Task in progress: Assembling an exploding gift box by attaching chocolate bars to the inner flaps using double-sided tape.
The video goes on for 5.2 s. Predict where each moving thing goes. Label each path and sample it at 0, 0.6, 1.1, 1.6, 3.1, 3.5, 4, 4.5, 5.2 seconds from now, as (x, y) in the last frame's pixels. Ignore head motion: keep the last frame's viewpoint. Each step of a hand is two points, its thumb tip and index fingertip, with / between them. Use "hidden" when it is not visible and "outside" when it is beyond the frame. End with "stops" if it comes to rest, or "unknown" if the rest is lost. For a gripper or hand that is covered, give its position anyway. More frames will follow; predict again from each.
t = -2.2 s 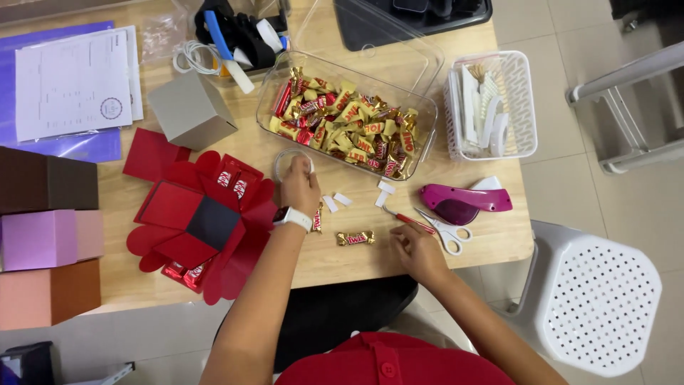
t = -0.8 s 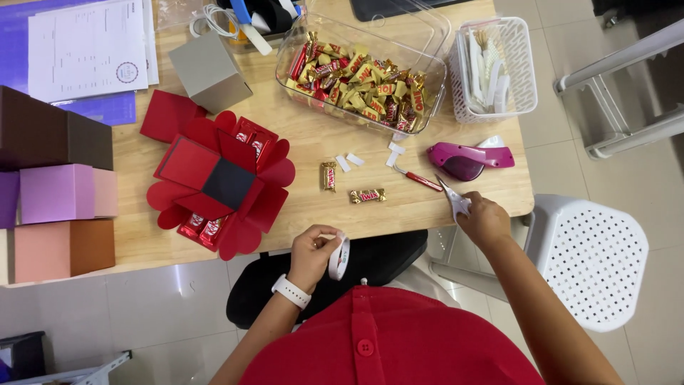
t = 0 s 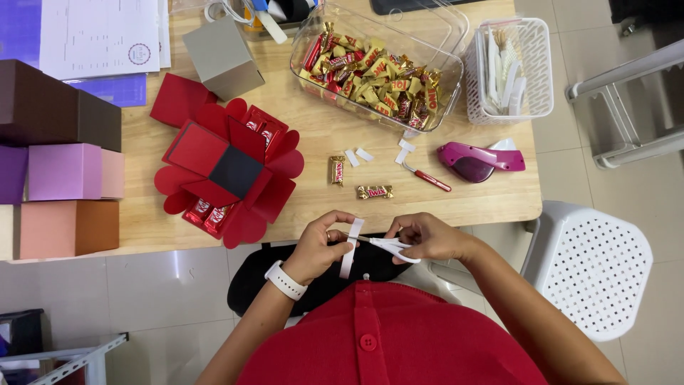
roll of double-sided tape: (349, 251) (347, 260) (347, 252) (350, 252) (334, 131) stops
white scissors: (389, 246) (393, 229) (395, 244) (394, 247) (465, 194) stops
small white piece of tape: hidden (362, 213) (355, 200) (364, 197) (375, 168) (381, 171) (345, 178) stops
small white piece of tape: hidden hidden hidden hidden (409, 182) (412, 161) (412, 151) (384, 194) (388, 193)
left hand: (352, 246)/(356, 221) (352, 249)/(356, 208) (348, 242)/(350, 197) (354, 244)/(360, 197) (370, 204)/(379, 166) (384, 198)/(381, 166) (364, 189)/(342, 176) (361, 188)/(338, 173) (379, 198)/(343, 175)
right hand: (398, 260)/(388, 243) (401, 247)/(394, 229) (398, 259)/(389, 241) (399, 262)/(392, 245) (408, 196)/(411, 193) (394, 198)/(410, 171) (396, 186)/(410, 165) (389, 197)/(392, 198) (386, 197)/(394, 200)

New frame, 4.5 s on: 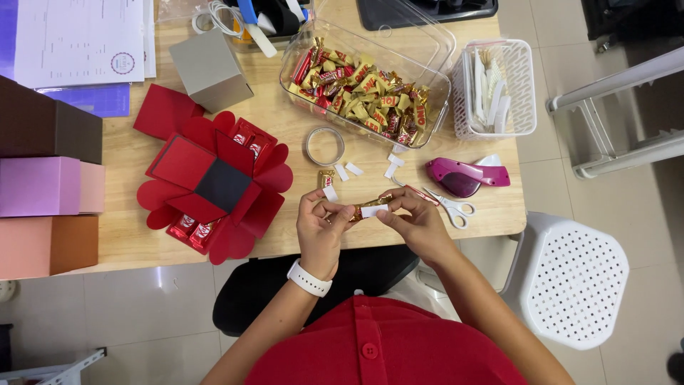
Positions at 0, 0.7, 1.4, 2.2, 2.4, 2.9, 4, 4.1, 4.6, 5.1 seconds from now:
gold mini Twix bar: (326, 180) (326, 180) (326, 180) (326, 180) (328, 184) (344, 199) (351, 198) (354, 197) (377, 194) (372, 208)
small white piece of tape: (330, 194) (334, 193) (328, 202) (374, 186) (383, 176) (339, 201) hidden hidden (378, 192) (372, 207)
small white piece of tape: (374, 211) (378, 210) (362, 221) (361, 207) stops
left hand: (351, 205)/(328, 190) (369, 215)/(332, 192) (351, 223)/(323, 201) (346, 213)/(326, 189) (334, 197)/(322, 187) (333, 208)/(333, 195) (347, 211)/(343, 200) (348, 209)/(343, 198) (352, 212)/(353, 172) (333, 194)/(331, 158)
right hand: (379, 214)/(382, 215) (375, 214)/(384, 217) (369, 219)/(376, 205) (379, 192)/(379, 195) (387, 184)/(389, 186) (347, 200)/(350, 200) (350, 207)/(368, 206) (352, 204)/(375, 198) (384, 189)/(381, 181) (374, 200)/(372, 194)

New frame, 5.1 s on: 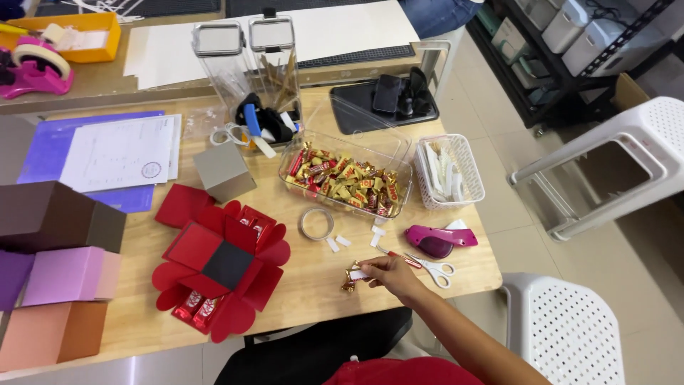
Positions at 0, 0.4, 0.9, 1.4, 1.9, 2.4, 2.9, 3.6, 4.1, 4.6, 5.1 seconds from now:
gold mini Twix bar: (359, 274) (352, 273) (351, 278) (342, 275) (320, 300) (320, 277) (316, 277) (319, 278) (320, 282) stops
red-handled seam ripper: (407, 261) (407, 261) (407, 261) (407, 261) (407, 261) (382, 251) (342, 279) (345, 281) stops
small white piece of tape: (359, 274) (352, 272) (352, 275) (343, 270) (319, 299) (321, 278) (317, 276) (320, 277) stops
left hand: (323, 260)/(320, 230) (291, 283)/(285, 256) (309, 292)/(297, 255) (334, 297)/(322, 267) (318, 304)/(319, 293) (319, 283)/(316, 267) (317, 284)/(312, 267) (320, 284)/(316, 268) (331, 291)/(315, 267) stops
right hand: (361, 267)/(358, 263) (356, 265)/(354, 262) (356, 269)/(354, 264) (353, 274)/(350, 266) (381, 282)/(376, 271) (385, 256)/(378, 246) (341, 285)/(329, 275) (341, 286)/(330, 277) stops

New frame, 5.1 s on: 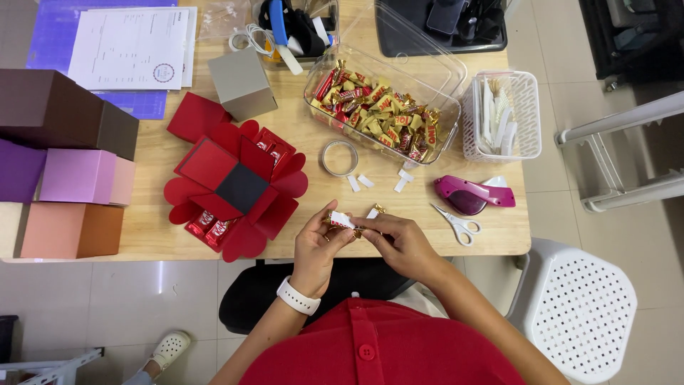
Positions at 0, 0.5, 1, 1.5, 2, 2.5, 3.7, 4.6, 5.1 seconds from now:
gold mini Twix bar: (374, 213) (374, 213) (374, 213) (374, 213) (374, 213) (374, 213) (362, 221) (354, 220) (355, 222)
gold mini Twix bar: (341, 222) (341, 223) (343, 224) (343, 225) (343, 227) (338, 234) (322, 226) stops
red-handled seam ripper: (369, 229) (368, 229) (369, 231) (367, 232) (367, 232) (396, 192) (404, 222) (368, 234) (370, 235)
small white piece of tape: (372, 214) (372, 214) (372, 214) (372, 214) (372, 214) (372, 214) (360, 212) (351, 217) (353, 220)
left hand: (351, 233)/(335, 201) (351, 234)/(336, 203) (351, 235)/(339, 206) (352, 237)/(341, 208) (353, 240)/(343, 210) (343, 247)/(336, 215) (370, 212)/(373, 212) (340, 198)/(369, 209) (339, 199)/(370, 211)
right hand: (364, 233)/(352, 221) (365, 232)/(352, 223) (364, 234)/(351, 225) (365, 234)/(351, 227) (364, 233)/(351, 227) (390, 196)/(382, 189) (397, 228)/(394, 219) (361, 234)/(353, 226) (362, 233)/(352, 226)

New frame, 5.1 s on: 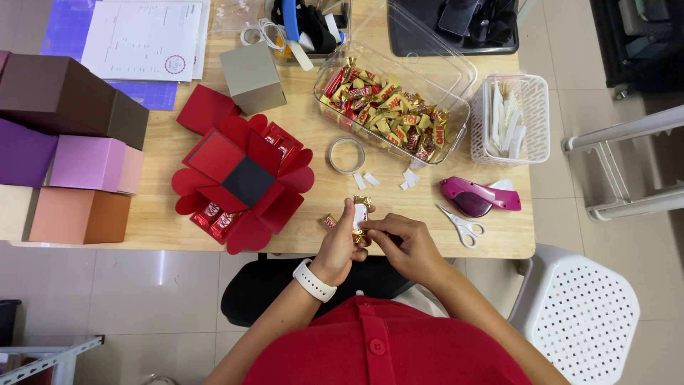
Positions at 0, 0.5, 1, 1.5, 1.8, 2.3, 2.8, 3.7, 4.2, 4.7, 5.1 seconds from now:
gold mini Twix bar: (361, 219) (360, 219) (360, 220) (353, 213) (351, 215) (347, 226) (358, 225) (320, 241) (306, 273) (297, 270) (288, 270)
red-handled seam ripper: (376, 232) (376, 231) (406, 194) (418, 204) (431, 209) stops
small white piece of tape: (359, 216) (359, 215) (386, 186) (407, 195) stops
left hand: (347, 195)/(376, 209) (346, 194)/(375, 208) (343, 200)/(374, 212) (352, 215)/(353, 201) (361, 219)/(343, 191) (355, 233)/(354, 211) (325, 249)/(319, 245) (318, 229)/(321, 230) (309, 256)/(312, 261) (302, 255)/(304, 255) (293, 258)/(296, 259)
right hand: (368, 230)/(358, 223) (366, 229)/(359, 222) (398, 193)/(392, 186) (409, 206)/(405, 200) (372, 204)/(368, 206) (360, 226)/(360, 223) (376, 236)/(377, 233) (345, 250)/(346, 249) (336, 271)/(334, 271) (335, 255)/(341, 250) (337, 239)/(348, 223)

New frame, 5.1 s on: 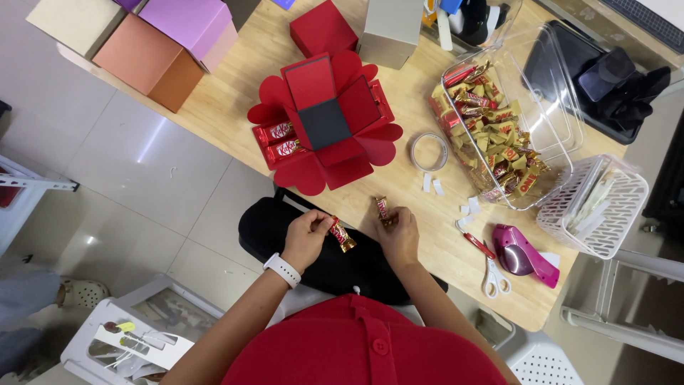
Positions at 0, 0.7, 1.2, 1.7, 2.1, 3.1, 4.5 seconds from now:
gold mini Twix bar: (340, 234) (352, 229) (351, 238) (362, 250) (379, 258) (392, 250) hidden
gold mini Twix bar: (384, 211) (379, 224) (378, 220) (373, 230) (379, 226) (382, 212) (384, 208)
left hand: (331, 221)/(332, 223) (345, 211)/(347, 213) (347, 221)/(342, 227) (360, 236)/(358, 240) (375, 242)/(373, 246) (387, 236)/(385, 236) (373, 229)/(374, 223)
right hand: (373, 223)/(392, 216) (389, 224)/(378, 225) (382, 228)/(379, 221) (374, 239)/(375, 235) (383, 235)/(379, 222) (414, 230)/(388, 215) (394, 203)/(389, 205)

